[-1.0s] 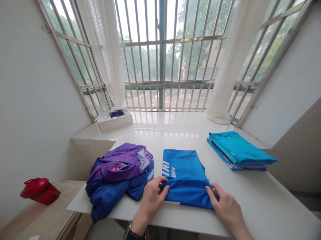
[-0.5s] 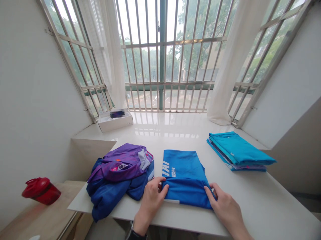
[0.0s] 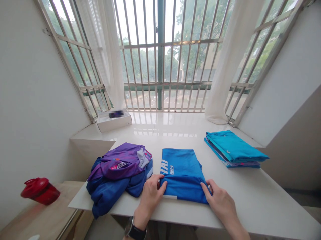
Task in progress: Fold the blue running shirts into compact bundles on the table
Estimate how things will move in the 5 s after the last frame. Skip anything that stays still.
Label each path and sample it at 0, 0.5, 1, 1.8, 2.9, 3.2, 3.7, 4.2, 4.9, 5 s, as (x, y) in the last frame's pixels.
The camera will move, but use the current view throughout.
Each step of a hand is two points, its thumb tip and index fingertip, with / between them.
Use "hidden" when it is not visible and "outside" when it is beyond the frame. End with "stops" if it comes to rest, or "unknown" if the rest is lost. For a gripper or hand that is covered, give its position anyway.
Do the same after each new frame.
blue running shirt with white lettering: (183, 175) (183, 176) (181, 173) (184, 174) (181, 172) (180, 175) (179, 174) (179, 182) (185, 190) (185, 185)
left hand: (164, 181)/(165, 177) (168, 183)/(169, 173) (181, 193)/(180, 177) (189, 211)/(185, 189) (202, 226)/(191, 193) outside/(206, 207) (180, 204)/(179, 185) (173, 221)/(176, 196) (167, 209)/(172, 206) (167, 199)/(169, 201)
right hand: (203, 184)/(205, 188) (204, 182)/(206, 178) (184, 187)/(185, 174) (201, 182)/(197, 170) (201, 170)/(194, 166) (193, 165)/(183, 159) (186, 195)/(181, 183) (197, 222)/(190, 195) (214, 221)/(205, 211) (213, 212)/(207, 207)

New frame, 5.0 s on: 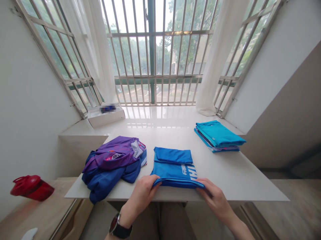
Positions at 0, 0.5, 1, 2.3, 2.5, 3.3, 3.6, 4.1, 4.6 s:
left hand: (159, 181)/(161, 182) (161, 165)/(158, 170) (161, 165)/(154, 170) (171, 174)/(171, 171) (169, 174)/(168, 168) (158, 168)/(157, 172) (161, 165)/(158, 168) (168, 172)/(166, 167) (164, 177)/(170, 173)
right hand: (198, 187)/(194, 184) (193, 171)/(195, 175) (193, 169)/(196, 175) (180, 194)/(178, 190) (173, 201)/(169, 197) (180, 162)/(177, 161) (180, 161)/(178, 161) (179, 166)/(177, 161) (183, 165)/(184, 164)

